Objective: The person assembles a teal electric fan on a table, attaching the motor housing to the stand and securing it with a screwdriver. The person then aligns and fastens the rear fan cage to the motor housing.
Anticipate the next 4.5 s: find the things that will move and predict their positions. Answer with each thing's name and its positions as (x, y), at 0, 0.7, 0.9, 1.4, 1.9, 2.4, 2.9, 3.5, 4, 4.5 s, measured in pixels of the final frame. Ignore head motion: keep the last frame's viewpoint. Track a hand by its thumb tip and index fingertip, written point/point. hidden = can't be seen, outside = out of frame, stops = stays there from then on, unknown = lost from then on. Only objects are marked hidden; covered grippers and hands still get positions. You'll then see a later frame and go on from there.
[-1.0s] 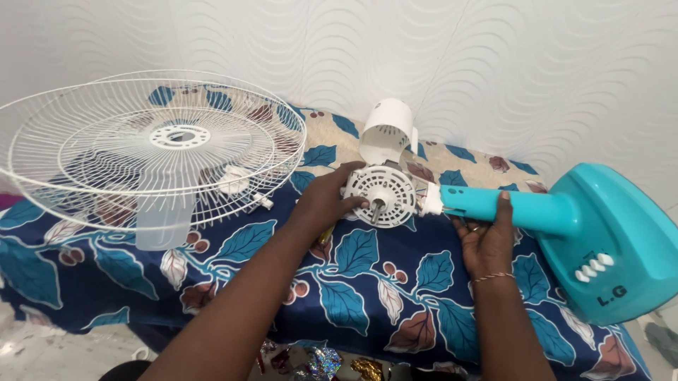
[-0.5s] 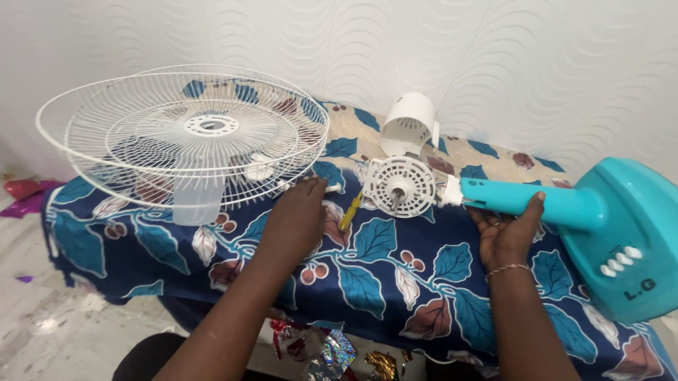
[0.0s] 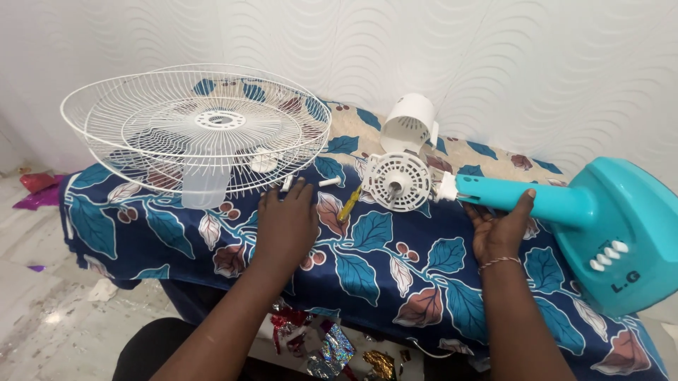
white wing knob bolt: (287, 183) (350, 168) (413, 147) (479, 161) (479, 168) (472, 171) stops
left hand: (313, 209)/(307, 186) (351, 177)/(353, 162) (405, 155)/(403, 143) (473, 163)/(475, 150) (466, 164)/(474, 156) (487, 210)/(478, 224) (447, 184)/(453, 186) (448, 181)/(448, 175) (450, 184)/(450, 179) (451, 186)/(457, 186)
right hand: (535, 194)/(507, 187) (536, 192)/(509, 186) (536, 193)/(508, 186) (533, 192)/(510, 187) (533, 191)/(507, 185) (531, 191)/(495, 184) (526, 196)/(501, 189) (525, 190)/(500, 191) (477, 155)/(488, 156) (464, 165)/(471, 162)

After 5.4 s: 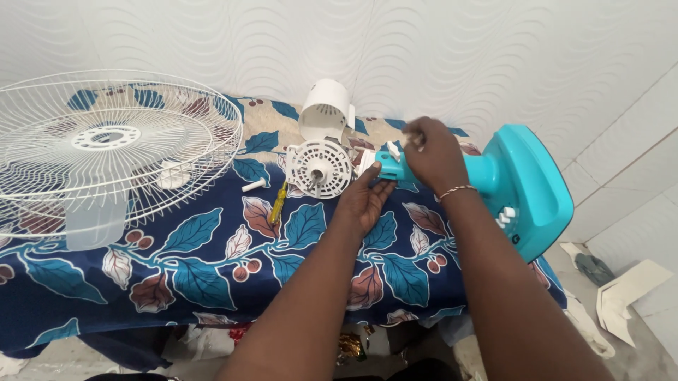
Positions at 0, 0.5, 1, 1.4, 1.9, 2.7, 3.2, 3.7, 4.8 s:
right hand: (408, 142)/(407, 132) (395, 143)/(407, 150) (414, 164)/(390, 117) (418, 158)/(403, 127) (386, 156)/(398, 134) (413, 156)/(410, 140) (402, 165)/(392, 152) (383, 154)/(394, 136) (414, 166)/(400, 123)

